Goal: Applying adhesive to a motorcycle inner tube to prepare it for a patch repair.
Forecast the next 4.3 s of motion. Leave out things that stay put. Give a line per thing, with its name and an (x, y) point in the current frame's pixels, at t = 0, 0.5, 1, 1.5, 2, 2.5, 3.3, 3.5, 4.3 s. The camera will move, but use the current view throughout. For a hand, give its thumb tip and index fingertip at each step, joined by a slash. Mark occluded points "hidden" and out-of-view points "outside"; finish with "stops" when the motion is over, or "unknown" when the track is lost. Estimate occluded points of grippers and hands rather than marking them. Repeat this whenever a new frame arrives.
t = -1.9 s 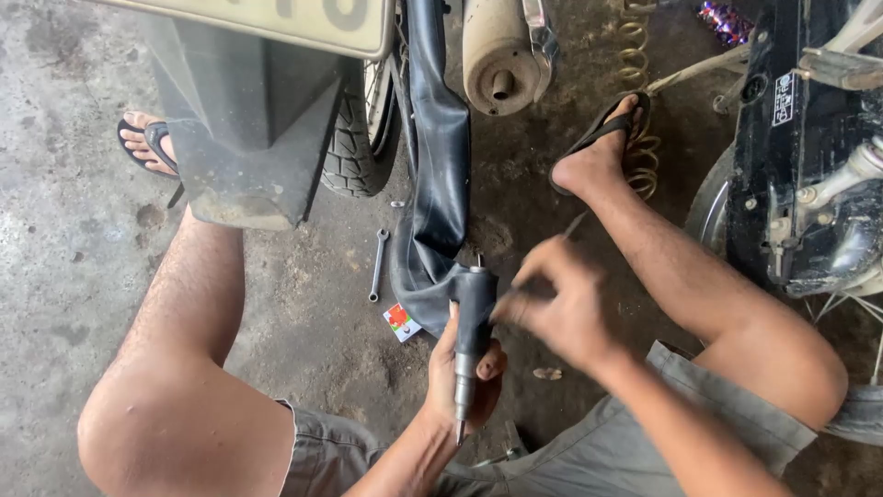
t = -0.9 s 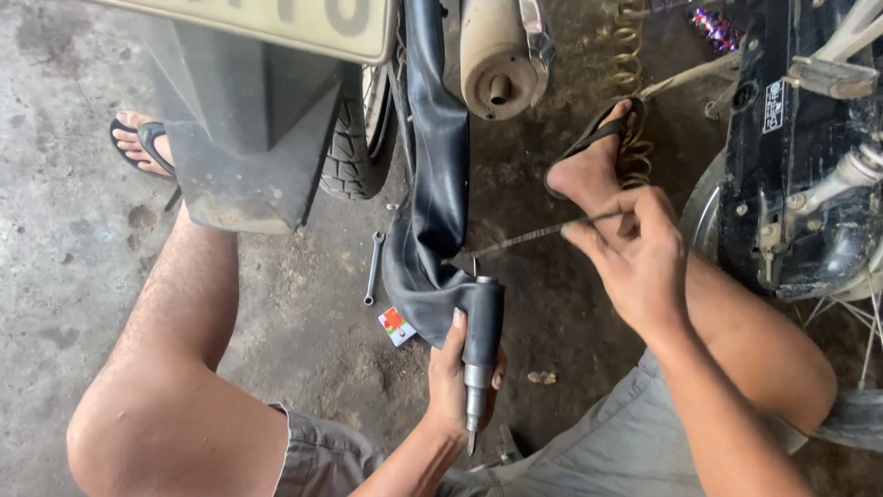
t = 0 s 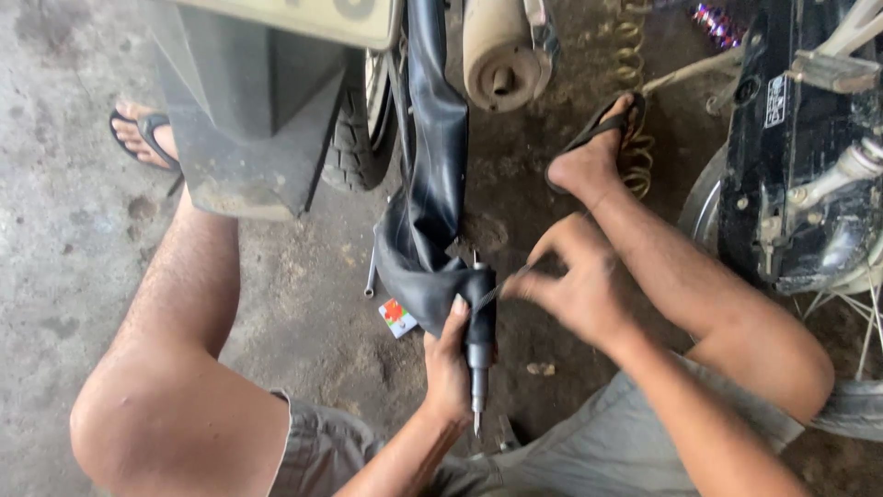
black rubber inner tube: (432, 225) (434, 223) (432, 224) (434, 224) (440, 223) (454, 213) (451, 200) (457, 201) (441, 215)
cylindrical metal impact screwdriver: (479, 345) (481, 348) (477, 348) (479, 348) (490, 340) (538, 314) (554, 313) (558, 311) (523, 315)
hacksaw blade: (516, 282) (495, 323) (514, 277) (520, 285) (519, 411) (596, 355) (708, 359) (724, 325) (628, 358)
left hand: (461, 303)/(473, 321) (456, 306)/(470, 294) (456, 311)/(473, 326) (456, 301)/(473, 318) (451, 300)/(484, 301) (479, 374)/(477, 385) (506, 345)/(491, 197) (511, 337)/(513, 257) (460, 309)/(413, 255)
right hand: (500, 283)/(536, 263) (466, 347)/(502, 315) (498, 286)/(537, 265) (505, 281)/(536, 267) (465, 363)/(467, 333) (535, 321)/(549, 326) (559, 323)/(558, 322) (562, 329)/(560, 320) (491, 321)/(505, 313)

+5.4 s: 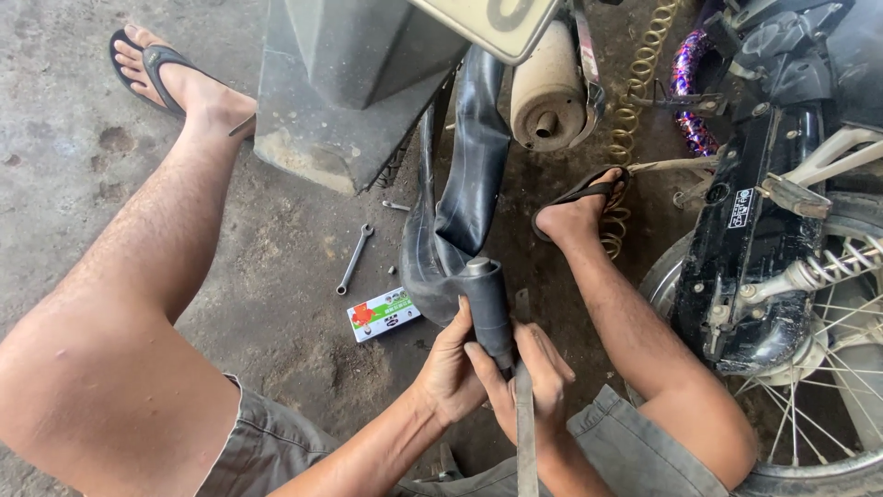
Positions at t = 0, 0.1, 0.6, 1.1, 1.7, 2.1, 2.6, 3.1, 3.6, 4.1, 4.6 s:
cylindrical metal impact screwdriver: (497, 338) (479, 335) (470, 334) (468, 333) (471, 340) (473, 338) (474, 336) (472, 337) (473, 345) stops
hacksaw blade: (524, 407) (556, 407) (524, 297) (531, 277) (509, 304) (506, 304) (481, 336) (527, 284) (553, 261) (512, 307) (509, 319)
left hand: (463, 299)/(510, 318) (451, 293)/(493, 298) (452, 284)/(475, 304) (450, 287)/(471, 299) (457, 288)/(480, 319) (456, 287)/(481, 318) (455, 286)/(475, 329) (454, 289)/(473, 321) (458, 298)/(467, 294) (463, 300)/(475, 303) (464, 300)/(471, 291)
right hand: (471, 344)/(494, 329) (514, 339)/(526, 315) (570, 280)/(560, 269) (517, 287)/(567, 259) (484, 311)/(533, 290) (491, 307)/(525, 284) (473, 344)/(513, 310) (518, 281)/(562, 276) (546, 262)/(584, 251) (495, 311)/(531, 290) (482, 330)/(532, 305)

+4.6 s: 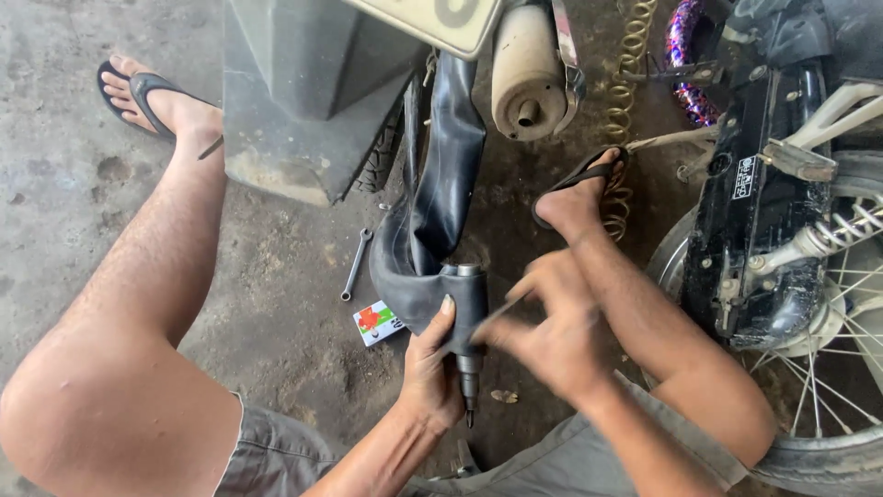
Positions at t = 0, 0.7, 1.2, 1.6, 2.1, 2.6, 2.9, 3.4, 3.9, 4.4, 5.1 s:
black rubber inner tube: (437, 229) (443, 233) (443, 231) (446, 233) (443, 228) (446, 232) (444, 234) (452, 232) (457, 230) (460, 232) (446, 229)
hacksaw blade: (494, 316) (509, 301) (496, 322) (511, 296) (491, 323) (536, 247) (530, 249) (493, 300) (486, 308) (533, 259) (512, 290)
left hand: (450, 300)/(459, 290) (457, 309)/(465, 307) (461, 306)/(472, 293) (454, 306)/(471, 321) (449, 294)/(468, 329) (452, 308)/(468, 325) (456, 308)/(468, 327) (468, 315)/(475, 322) (472, 318)/(476, 328) (478, 324)/(483, 340) (455, 302)/(473, 320)
right hand: (467, 329)/(517, 300) (486, 313)/(524, 288) (470, 336)/(514, 312) (496, 299)/(530, 281) (465, 339)/(507, 313) (516, 255)/(553, 244) (512, 257)/(547, 245) (468, 313)/(506, 292) (459, 313)/(499, 297) (509, 266)/(543, 255) (494, 296)/(534, 280)

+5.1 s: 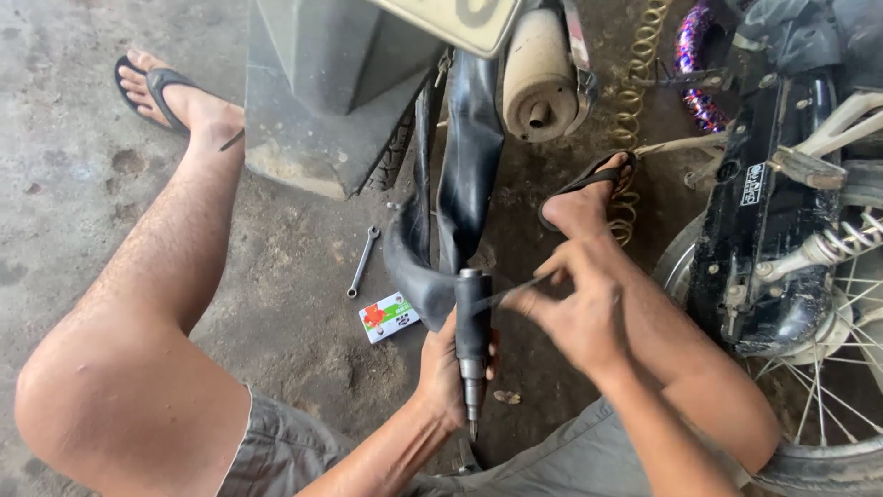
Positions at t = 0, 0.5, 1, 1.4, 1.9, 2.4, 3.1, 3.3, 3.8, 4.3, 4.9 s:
cylindrical metal impact screwdriver: (472, 351) (474, 352) (480, 348) (484, 350) (484, 353) (479, 355) (478, 355) (482, 358) (494, 358) stops
hacksaw blade: (521, 289) (540, 266) (493, 330) (528, 291) (489, 349) (554, 272) (507, 314) (536, 284) (506, 334) (534, 295) (527, 307)
left hand: (463, 300)/(481, 318) (464, 296)/(473, 332) (465, 293)/(476, 332) (468, 298)/(493, 336) (469, 301)/(487, 342) (467, 305)/(486, 334) (467, 304)/(488, 338) (468, 308)/(490, 344) (472, 307)/(488, 342) (466, 306)/(490, 339) (471, 308)/(481, 294)
right hand: (503, 293)/(543, 279) (526, 273)/(563, 257) (478, 342)/(514, 315) (514, 297)/(547, 278) (483, 352)/(522, 326) (536, 280)/(572, 271) (483, 325)/(525, 311) (530, 287)/(567, 274) (491, 343)/(533, 319) (518, 300)/(555, 294) (515, 307)/(550, 299)

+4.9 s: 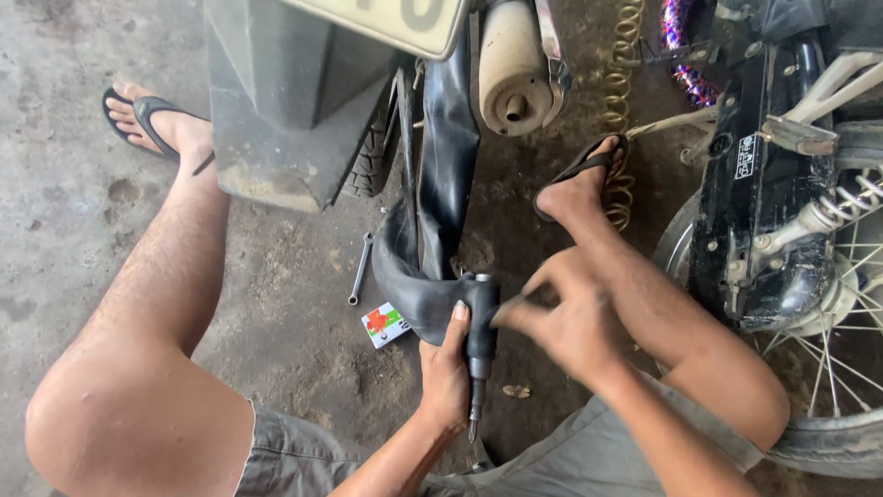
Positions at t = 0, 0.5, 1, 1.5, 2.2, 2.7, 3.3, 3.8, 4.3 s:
cylindrical metal impact screwdriver: (480, 355) (484, 356) (480, 353) (484, 354) (484, 354) (473, 354) (470, 355) (469, 354) (461, 348)
hacksaw blade: (513, 301) (521, 293) (500, 314) (542, 268) (492, 334) (537, 264) (529, 266) (517, 285) (501, 297)
left hand: (457, 308)/(469, 292) (462, 310)/(473, 297) (456, 306)/(465, 286) (462, 310)/(470, 294) (460, 312)/(470, 295) (453, 307)/(473, 315) (454, 304)/(480, 336) (454, 305)/(478, 328) (457, 310)/(474, 330)
right hand: (501, 302)/(536, 291) (501, 304)/(535, 288) (480, 331)/(521, 307) (527, 274)/(565, 263) (481, 342)/(517, 314) (521, 273)/(560, 255) (523, 270)/(561, 261) (503, 296)/(530, 281) (487, 303)/(519, 290)

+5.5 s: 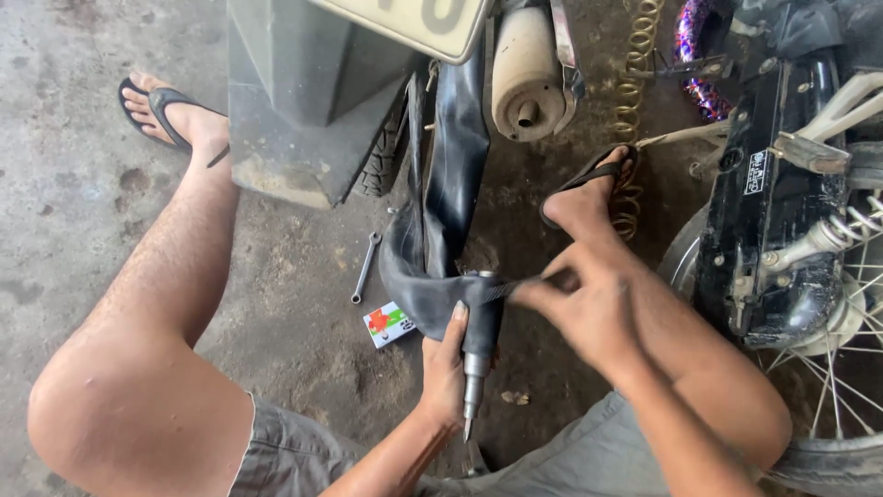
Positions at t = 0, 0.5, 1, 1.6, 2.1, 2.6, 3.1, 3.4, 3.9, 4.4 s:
black rubber inner tube: (443, 233) (441, 234) (443, 231) (446, 231) (448, 232) (449, 236) (442, 234) (443, 232) (439, 226) (482, 212)
cylindrical metal impact screwdriver: (477, 352) (477, 353) (478, 351) (469, 347) (463, 348) (465, 353) (475, 353) (479, 353) (472, 326) (535, 314)
hacksaw blade: (527, 283) (547, 267) (490, 335) (496, 324) (525, 275) (541, 262) (503, 313) (510, 305) (535, 301) hidden
left hand: (461, 308)/(478, 333) (460, 307)/(475, 317) (462, 305)/(476, 335) (458, 299)/(470, 321) (457, 305)/(473, 321) (457, 310)/(471, 329) (458, 307)/(468, 329) (462, 307)/(473, 340) (447, 283)/(454, 293) (458, 315)/(457, 337)
right hand: (513, 288)/(546, 282) (532, 277)/(558, 270) (486, 333)/(515, 315) (487, 328)/(520, 310) (517, 279)/(547, 278) (529, 271)/(554, 261) (488, 319)/(516, 306) (493, 314)/(523, 303) (535, 286)/(541, 292) (516, 327)/(525, 306)

